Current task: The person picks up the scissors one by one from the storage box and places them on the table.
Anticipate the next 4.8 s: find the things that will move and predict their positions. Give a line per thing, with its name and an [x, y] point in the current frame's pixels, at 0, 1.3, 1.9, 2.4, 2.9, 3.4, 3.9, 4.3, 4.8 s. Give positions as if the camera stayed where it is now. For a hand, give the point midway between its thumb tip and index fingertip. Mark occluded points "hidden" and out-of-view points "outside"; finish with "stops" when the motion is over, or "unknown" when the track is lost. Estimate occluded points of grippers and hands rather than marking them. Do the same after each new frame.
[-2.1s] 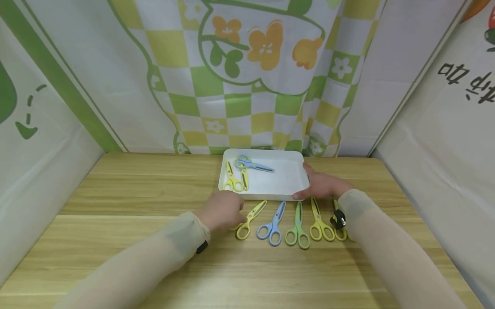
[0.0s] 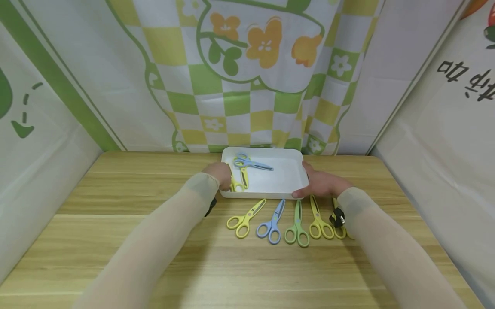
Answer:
yellow scissors: [234, 180] [232, 180] [231, 189] [230, 202] [224, 208] [218, 215] stops
left hand: [219, 187] [214, 184] [215, 194] [213, 204] [209, 208] [202, 214] [201, 215] [205, 202] [232, 172]

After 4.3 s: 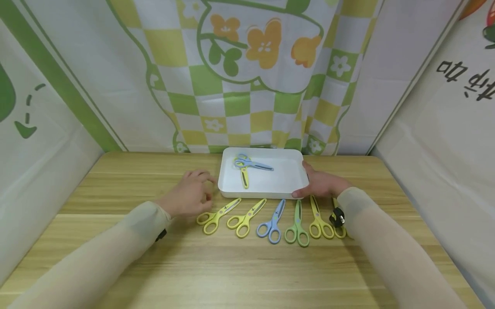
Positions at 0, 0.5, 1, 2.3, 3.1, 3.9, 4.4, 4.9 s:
blue scissors: [251, 164] [251, 164] [251, 164] [250, 168] [248, 169] [246, 164] [227, 159] hidden
left hand: [206, 202] [233, 172] [238, 177] [224, 160] [225, 161] [222, 158] [202, 158] unknown

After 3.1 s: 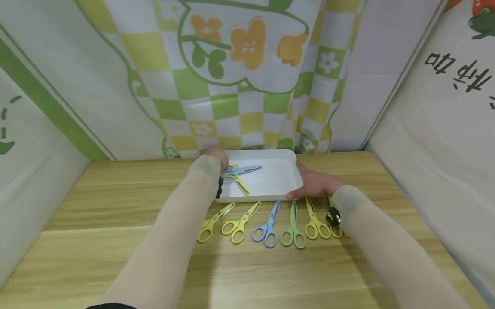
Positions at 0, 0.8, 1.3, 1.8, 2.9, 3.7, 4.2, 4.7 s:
blue scissors: [240, 172] [237, 167] [216, 163] hidden [195, 198] stops
left hand: [216, 165] [213, 162] [192, 163] unknown

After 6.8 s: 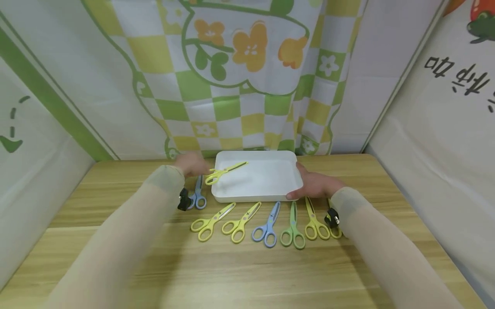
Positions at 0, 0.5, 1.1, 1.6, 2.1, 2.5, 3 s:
yellow scissors: [223, 173] [184, 176] [154, 194] [168, 196] stops
left hand: [199, 173] [164, 177] [132, 196] [146, 204] [151, 206] stops

